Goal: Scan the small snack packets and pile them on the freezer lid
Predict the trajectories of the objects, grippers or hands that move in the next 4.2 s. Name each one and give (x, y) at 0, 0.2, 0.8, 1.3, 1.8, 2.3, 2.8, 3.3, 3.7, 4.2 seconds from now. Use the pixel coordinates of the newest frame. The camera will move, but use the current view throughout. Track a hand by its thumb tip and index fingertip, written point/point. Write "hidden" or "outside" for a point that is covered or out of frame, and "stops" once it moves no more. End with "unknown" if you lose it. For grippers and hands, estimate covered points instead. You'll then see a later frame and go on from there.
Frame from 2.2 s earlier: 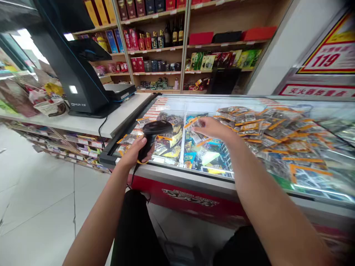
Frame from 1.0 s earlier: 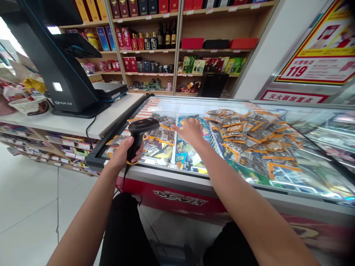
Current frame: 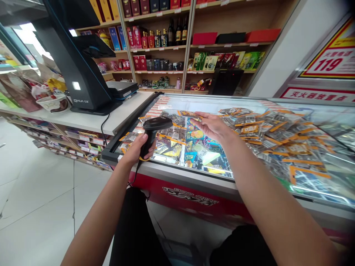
black handheld barcode scanner: (154, 130) (153, 128) (164, 127) (169, 131) (169, 131) (161, 125) (163, 127) (164, 126) (175, 136) (178, 138)
orange-edged clear snack packet: (188, 115) (187, 109) (193, 111) (191, 109) (190, 109) (189, 126) (195, 130) (195, 130) hidden hidden
orange-edged clear snack packet: hidden hidden hidden hidden hidden hidden (243, 118) (234, 104) (211, 114) (201, 116)
left hand: (148, 134)/(155, 139) (149, 132)/(153, 140) (160, 130)/(165, 138) (166, 134)/(169, 141) (167, 134)/(166, 142) (160, 128)/(161, 141) (163, 129)/(160, 143) (162, 130)/(161, 140) (170, 140)/(170, 147) (171, 141)/(171, 151)
right hand: (195, 122)/(195, 113) (191, 116)/(193, 120) (184, 122)/(188, 123) (178, 123)/(182, 122) (178, 126)/(181, 122) (177, 133)/(188, 140) (232, 119)/(248, 114) (229, 111)/(231, 109) (206, 115)/(205, 115) (196, 116)/(193, 117)

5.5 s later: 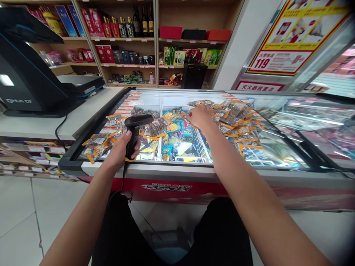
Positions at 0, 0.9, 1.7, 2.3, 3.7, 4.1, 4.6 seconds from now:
black handheld barcode scanner: (135, 127) (141, 127) (136, 124) (133, 123) (136, 125) (149, 135) (136, 125)
orange-edged clear snack packet: (193, 116) (172, 112) (174, 114) (146, 127) hidden hidden hidden
orange-edged clear snack packet: hidden hidden hidden hidden (179, 110) (171, 115) (166, 122)
left hand: (133, 129)/(136, 141) (135, 131)/(142, 139) (129, 130)/(140, 137) (129, 128)/(137, 138) (130, 130)/(138, 139) (141, 138)/(153, 143) (130, 129)/(140, 139)
right hand: (185, 116)/(189, 117) (169, 109)/(177, 109) (169, 121)/(177, 111) (139, 129)/(145, 121) (187, 85)/(178, 97) (182, 91)/(172, 98) (171, 101)/(168, 111)

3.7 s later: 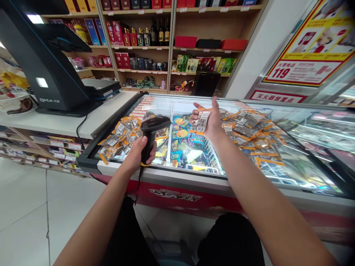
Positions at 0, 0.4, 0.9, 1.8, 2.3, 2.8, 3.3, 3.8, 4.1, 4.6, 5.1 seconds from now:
black handheld barcode scanner: (152, 130) (164, 141) (152, 130) (147, 129) (151, 130) (161, 137) (163, 138) (158, 134) (157, 134) (158, 134) (162, 137)
orange-edged clear snack packet: (202, 121) (195, 125) (185, 131) (167, 150) stops
orange-edged clear snack packet: hidden hidden hidden (209, 128) (194, 132) (189, 126) (187, 125) (177, 135) (177, 135) (177, 135) hidden
orange-edged clear snack packet: hidden hidden hidden hidden hidden hidden hidden (213, 132) (210, 132) (194, 134) (188, 128)
left hand: (147, 135)/(153, 144) (158, 144)/(166, 149) (147, 134)/(153, 144) (145, 131)/(148, 143) (149, 134)/(151, 145) (154, 141)/(162, 146) (156, 142)/(161, 148) (153, 138)/(157, 145) (154, 138)/(155, 146) (154, 138)/(155, 146) (156, 143)/(159, 149)
right hand: (204, 95)/(193, 105) (199, 100)/(187, 105) (186, 108)/(181, 118) (205, 126)/(205, 127) (188, 136)/(192, 131) (187, 117)/(188, 118) (185, 117)/(185, 117) (201, 128)/(210, 124) (203, 133)/(209, 119) (189, 126)/(192, 122) (188, 119)/(188, 113)

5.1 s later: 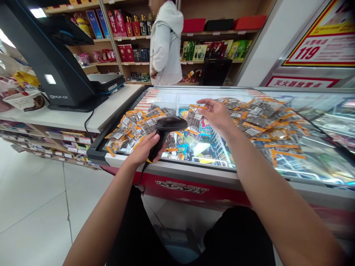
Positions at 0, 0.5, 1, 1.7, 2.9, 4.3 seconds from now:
black handheld barcode scanner: (167, 129) (171, 132) (156, 122) (160, 124) (156, 122) (159, 123)
orange-edged clear snack packet: (194, 119) (195, 118) (182, 124) (182, 124) hidden hidden
orange-edged clear snack packet: hidden hidden hidden (212, 121) (184, 129) (191, 140)
left hand: (161, 134)/(164, 141) (163, 136)/(163, 145) (155, 126)/(158, 133) (157, 129)/(157, 139) (153, 127)/(157, 137) (156, 129)/(160, 138)
right hand: (195, 110)/(195, 104) (196, 107)/(198, 102) (212, 116)/(215, 110) (207, 122)/(216, 119) (185, 117)/(188, 114) (198, 116)/(205, 107)

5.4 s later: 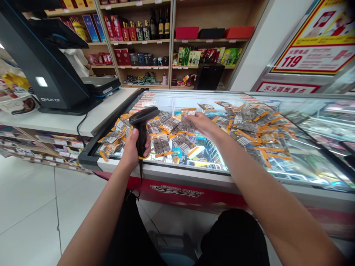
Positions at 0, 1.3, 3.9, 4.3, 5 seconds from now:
black handheld barcode scanner: (142, 123) (80, 128) (200, 104) (195, 105) (193, 99)
orange-edged clear snack packet: (188, 121) (162, 124) hidden hidden hidden
left hand: (139, 127)/(149, 132) (71, 130)/(93, 131) (190, 101)/(208, 107) (194, 97)/(200, 110) (191, 89)/(198, 103)
right hand: (181, 116)/(184, 117) (158, 134)/(165, 117) unknown

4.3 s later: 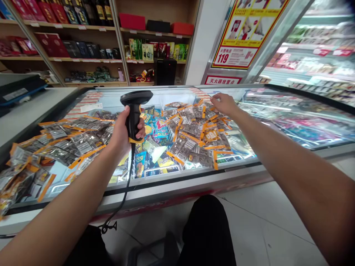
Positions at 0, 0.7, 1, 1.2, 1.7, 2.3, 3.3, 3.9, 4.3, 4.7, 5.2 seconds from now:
black handheld barcode scanner: (135, 106) (128, 100) (126, 99) (124, 97) (104, 110) (118, 119) (75, 106) (98, 109) (101, 110) (108, 115) (104, 112)
orange-edged clear snack packet: hidden (172, 107) (170, 102) (163, 89) (152, 110) (156, 111) hidden hidden hidden hidden hidden
orange-edged clear snack packet: hidden hidden hidden hidden hidden hidden hidden (155, 121) (146, 118) (150, 108) (145, 115)
left hand: (128, 97)/(143, 111) (118, 88)/(138, 104) (115, 87)/(136, 103) (115, 86)/(136, 103) (95, 110)/(113, 132) (110, 120)/(124, 130) (60, 100)/(92, 114) (90, 107)/(114, 121) (92, 108)/(116, 119) (102, 112)/(116, 128) (98, 111)/(115, 128)
right hand: (208, 97)/(209, 99) (163, 106)/(172, 100) (164, 108)/(172, 101) (157, 97)/(162, 91) (138, 115)/(145, 113) (142, 118)/(150, 112) (152, 121)/(154, 114) (149, 119)/(155, 120) (142, 123)/(148, 118) (147, 110)/(155, 109) (142, 115)/(148, 113)

